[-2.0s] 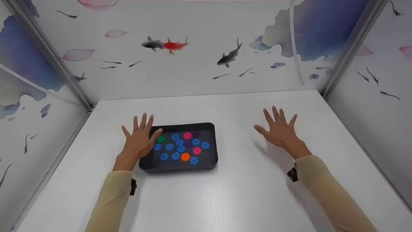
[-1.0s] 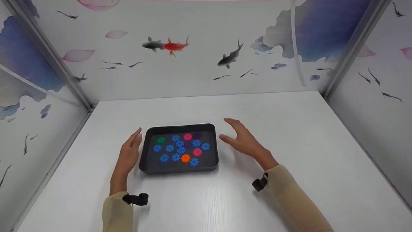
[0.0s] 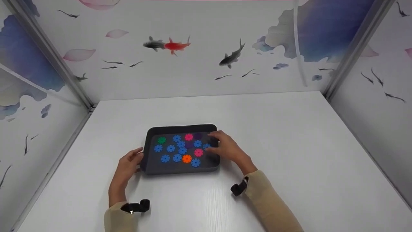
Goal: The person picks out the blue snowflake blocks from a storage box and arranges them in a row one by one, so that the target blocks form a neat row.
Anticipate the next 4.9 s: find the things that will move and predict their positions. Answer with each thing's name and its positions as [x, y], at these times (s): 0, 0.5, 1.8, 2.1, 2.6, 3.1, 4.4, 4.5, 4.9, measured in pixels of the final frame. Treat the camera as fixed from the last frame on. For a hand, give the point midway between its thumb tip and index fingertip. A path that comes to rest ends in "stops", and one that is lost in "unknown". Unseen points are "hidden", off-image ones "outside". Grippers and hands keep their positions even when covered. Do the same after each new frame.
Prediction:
blue snowflake block: [207, 146] [207, 146] [206, 147] [206, 148] [207, 149] [207, 147] [233, 130] [231, 132] [231, 139]
right hand: [210, 142] [208, 144] [208, 148] [209, 149] [210, 149] [209, 147] [235, 131] [235, 133] [233, 141]

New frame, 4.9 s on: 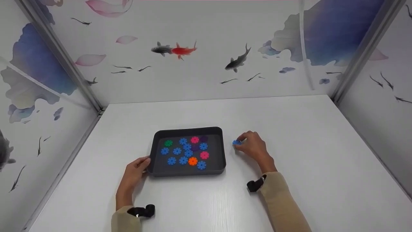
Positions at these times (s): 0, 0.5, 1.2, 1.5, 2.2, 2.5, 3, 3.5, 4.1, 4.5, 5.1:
blue snowflake block: [202, 165] [202, 165] [202, 165] [202, 165] [202, 165] [202, 165] [202, 165] [201, 165] [202, 164] [202, 163] [204, 155]
right hand: [239, 144] [240, 145] [232, 141] [223, 143] [206, 158] [203, 163] [204, 165] [203, 165] [206, 166] [205, 163] [208, 157]

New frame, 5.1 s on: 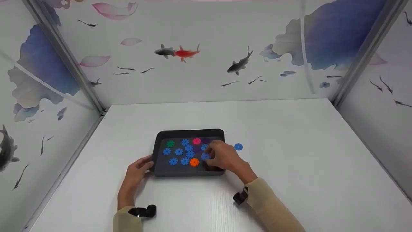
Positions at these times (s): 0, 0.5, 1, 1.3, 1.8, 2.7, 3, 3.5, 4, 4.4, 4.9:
blue snowflake block: [205, 157] [218, 144] [235, 138] [242, 140] [247, 145] stops
right hand: [209, 158] [222, 146] [238, 140] [245, 141] [250, 147] [251, 147] [250, 147] [245, 139] [224, 139] [213, 144] [207, 147]

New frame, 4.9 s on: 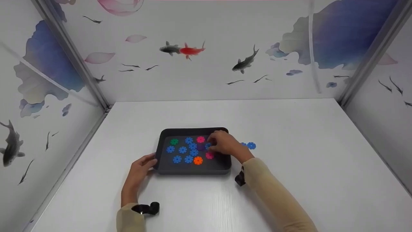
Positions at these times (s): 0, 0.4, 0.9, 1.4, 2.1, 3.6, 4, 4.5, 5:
blue snowflake block: [208, 146] [208, 147] [209, 146] [208, 147] [213, 141] [261, 143] [261, 146] stops
right hand: [211, 146] [212, 147] [211, 147] [212, 147] [217, 142] [262, 145] [263, 148] [262, 148] [256, 140]

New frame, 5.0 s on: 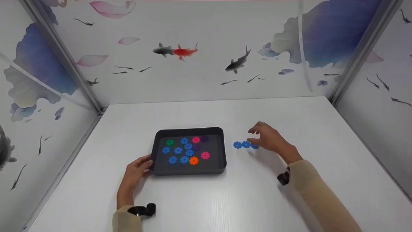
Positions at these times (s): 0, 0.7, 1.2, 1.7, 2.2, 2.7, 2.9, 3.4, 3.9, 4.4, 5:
blue snowflake block: [184, 159] [184, 159] [184, 159] [184, 159] [184, 159] [184, 159] [183, 159] [184, 160] [188, 153] [204, 144] [224, 136]
right hand: [250, 138] [223, 140] [205, 150] [193, 156] [188, 161] [187, 161] [187, 161] [188, 161] [192, 155] [208, 145] [228, 138]

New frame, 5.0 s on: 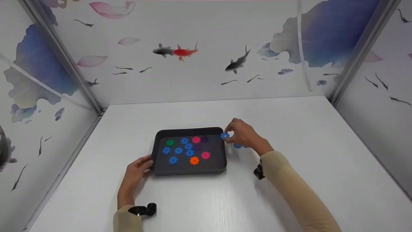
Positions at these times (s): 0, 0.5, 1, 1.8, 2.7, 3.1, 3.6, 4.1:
blue snowflake block: [225, 135] [243, 134] [256, 139] [264, 144] stops
right hand: [228, 137] [245, 136] [258, 141] [266, 146] [259, 139] [240, 136] [217, 139] [201, 146]

